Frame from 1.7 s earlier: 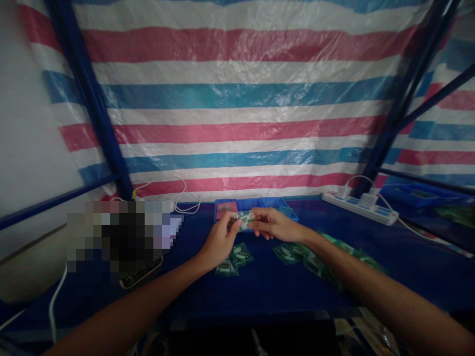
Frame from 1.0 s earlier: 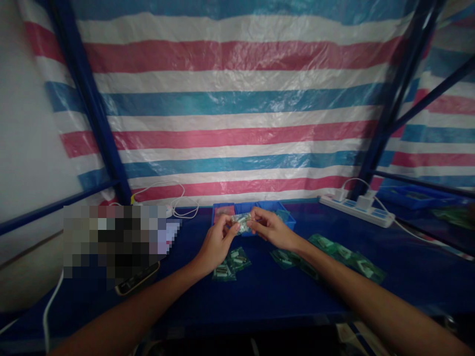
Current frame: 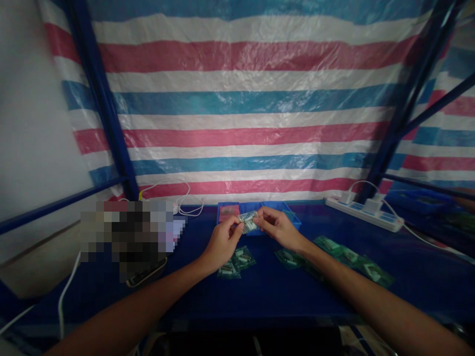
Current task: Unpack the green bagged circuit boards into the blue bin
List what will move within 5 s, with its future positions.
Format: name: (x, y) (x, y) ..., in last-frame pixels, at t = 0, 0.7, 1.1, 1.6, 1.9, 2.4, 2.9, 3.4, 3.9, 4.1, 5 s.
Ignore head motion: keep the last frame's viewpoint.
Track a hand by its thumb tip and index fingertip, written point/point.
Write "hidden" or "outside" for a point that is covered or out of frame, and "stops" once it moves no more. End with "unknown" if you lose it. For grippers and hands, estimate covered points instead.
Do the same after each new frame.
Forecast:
left hand: (244, 224)/(242, 231) (245, 225)/(244, 231) (244, 224)/(242, 232) (245, 225)/(242, 231) (244, 225)/(242, 232) (243, 225)/(242, 230) (243, 224)/(244, 220) (243, 221)/(244, 223) (240, 220)/(240, 228) (242, 221)/(240, 231) (245, 225)/(242, 235)
right hand: (254, 220)/(260, 224) (252, 222)/(260, 227) (253, 222)/(260, 227) (253, 222)/(259, 228) (253, 225)/(256, 227) (253, 223)/(255, 226) (254, 222)/(255, 228) (253, 226)/(256, 224) (257, 226)/(250, 211) (253, 228)/(248, 225) (254, 224)/(254, 228)

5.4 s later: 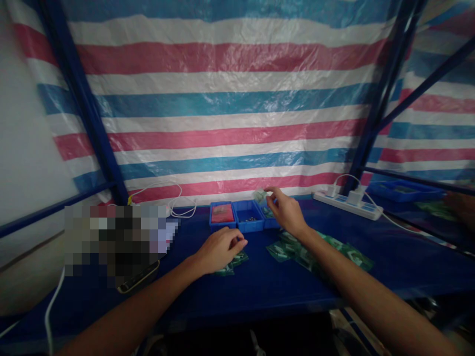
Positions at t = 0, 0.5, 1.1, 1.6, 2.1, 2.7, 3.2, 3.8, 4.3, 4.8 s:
green bagged circuit board: (261, 199) (268, 212) (268, 212) hidden hidden hidden hidden hidden hidden hidden
green bagged circuit board: (238, 258) (237, 249) (236, 230) (238, 225) stops
left hand: (247, 242)/(244, 244) (249, 258)/(247, 244) (236, 233)/(240, 219) (238, 229)/(239, 222) (238, 230)/(237, 214) (235, 226)/(237, 216) (238, 230)/(239, 216) (238, 228)/(236, 215) (230, 226)/(235, 218) (233, 220)/(231, 235)
right hand: (267, 198)/(264, 193) (269, 197)/(270, 194) (242, 235)/(246, 237) (244, 227)/(248, 230) (244, 225)/(248, 229) (242, 228)/(245, 229) (243, 232)/(248, 232) (245, 221)/(249, 223) (246, 220)/(246, 218) (244, 221)/(250, 229)

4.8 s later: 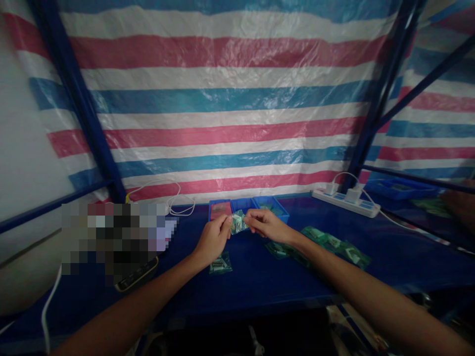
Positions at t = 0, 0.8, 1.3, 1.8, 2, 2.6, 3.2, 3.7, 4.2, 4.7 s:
green bagged circuit board: (238, 222) (243, 223) (239, 221) (236, 220) (236, 219) (267, 201) hidden hidden hidden hidden
green bagged circuit board: (220, 265) (220, 265) (220, 265) (220, 265) (220, 265) (220, 265) (229, 258) (235, 243) (245, 221) (246, 229)
left hand: (233, 218)/(231, 233) (237, 225)/(235, 223) (236, 221)/(233, 229) (233, 218)/(232, 230) (232, 217)/(232, 230) (245, 241)/(234, 246) (243, 230)/(234, 240) (232, 220)/(231, 223) (238, 223)/(237, 228) (237, 229)/(240, 220)
right hand: (243, 219)/(249, 227) (246, 214)/(253, 225) (246, 213)/(248, 225) (245, 223)/(245, 226) (244, 221)/(243, 218) (266, 195)/(268, 189) (248, 217)/(250, 224) (243, 234)/(236, 236) (246, 213)/(255, 223) (244, 216)/(253, 226)

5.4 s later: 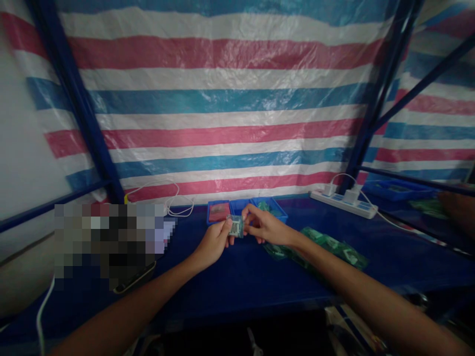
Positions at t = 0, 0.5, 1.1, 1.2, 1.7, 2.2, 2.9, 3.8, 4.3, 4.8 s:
green bagged circuit board: (236, 227) (240, 216) (235, 219) (233, 218) (242, 218) (234, 220) (240, 221) (235, 226) (240, 220) (238, 226)
left hand: (231, 219)/(234, 238) (230, 217)/(234, 224) (234, 219)/(231, 229) (232, 216)/(229, 229) (234, 221)/(235, 223) (233, 219)/(232, 230) (234, 224)/(234, 221) (231, 217)/(230, 233) (232, 225)/(232, 218) (238, 228)/(238, 223)
right hand: (242, 229)/(243, 221) (241, 217)/(246, 228) (243, 214)/(244, 227) (243, 217)/(242, 216) (244, 213)/(251, 224) (245, 212)/(243, 221) (242, 217)/(250, 228) (241, 229)/(237, 213) (243, 216)/(251, 223) (243, 218)/(247, 228)

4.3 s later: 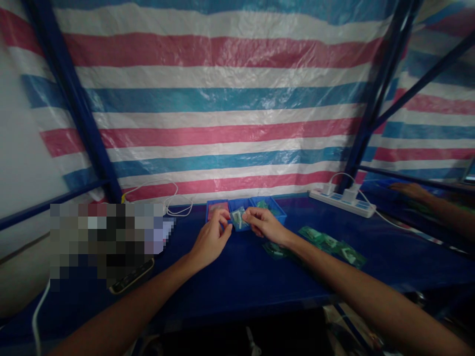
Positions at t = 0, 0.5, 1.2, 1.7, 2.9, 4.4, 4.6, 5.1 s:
green bagged circuit board: (239, 220) (237, 225) (262, 201) (263, 208) (263, 208) hidden hidden hidden
small dark metal part: hidden hidden hidden hidden hidden (247, 204) (247, 204) (244, 216)
left hand: (231, 225)/(231, 217) (237, 227)/(237, 222) (238, 227)/(238, 230) (240, 231)/(241, 234) (243, 243)/(243, 245) (238, 237)/(233, 244) stops
right hand: (242, 215)/(251, 223) (242, 217)/(246, 227) (263, 199)/(260, 193) (268, 213)/(268, 215) (274, 241)/(273, 238) (252, 201)/(248, 207) (249, 203)/(246, 204) (244, 218)/(245, 215)

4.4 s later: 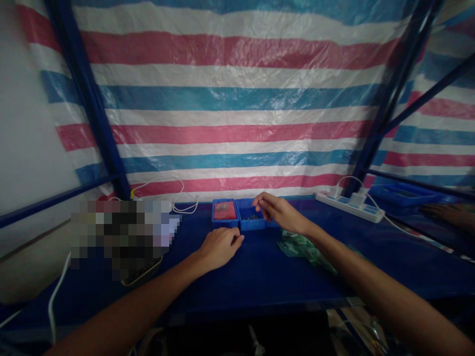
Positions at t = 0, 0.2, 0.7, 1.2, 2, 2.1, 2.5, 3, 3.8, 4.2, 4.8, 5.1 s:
green bagged circuit board: (289, 248) (289, 248) (289, 248) (289, 248) (289, 248) (289, 248) (289, 248) (289, 248) hidden hidden (289, 257) (274, 236)
small dark metal part: (255, 205) (254, 204) (250, 216) (257, 205) (252, 211) (254, 207) hidden hidden hidden hidden hidden hidden
left hand: (243, 237)/(238, 243) (243, 238)/(239, 243) (244, 238)/(238, 244) (248, 244)/(244, 248) (247, 243)/(244, 247) (247, 244)/(243, 247) (247, 244)/(244, 247) (247, 243)/(245, 247) (249, 245)/(244, 249) (248, 245)/(244, 249) (247, 244)/(244, 248) (251, 241)/(246, 243)
right hand: (259, 202)/(255, 207) (257, 204)/(253, 204) (251, 218)/(251, 215) (260, 203)/(255, 207) (253, 213)/(251, 209) (256, 210)/(253, 206) (261, 212)/(259, 213) (259, 225)/(263, 223) (263, 249)/(268, 244) (253, 249)/(258, 248) (264, 250)/(271, 239) (251, 231)/(258, 228)

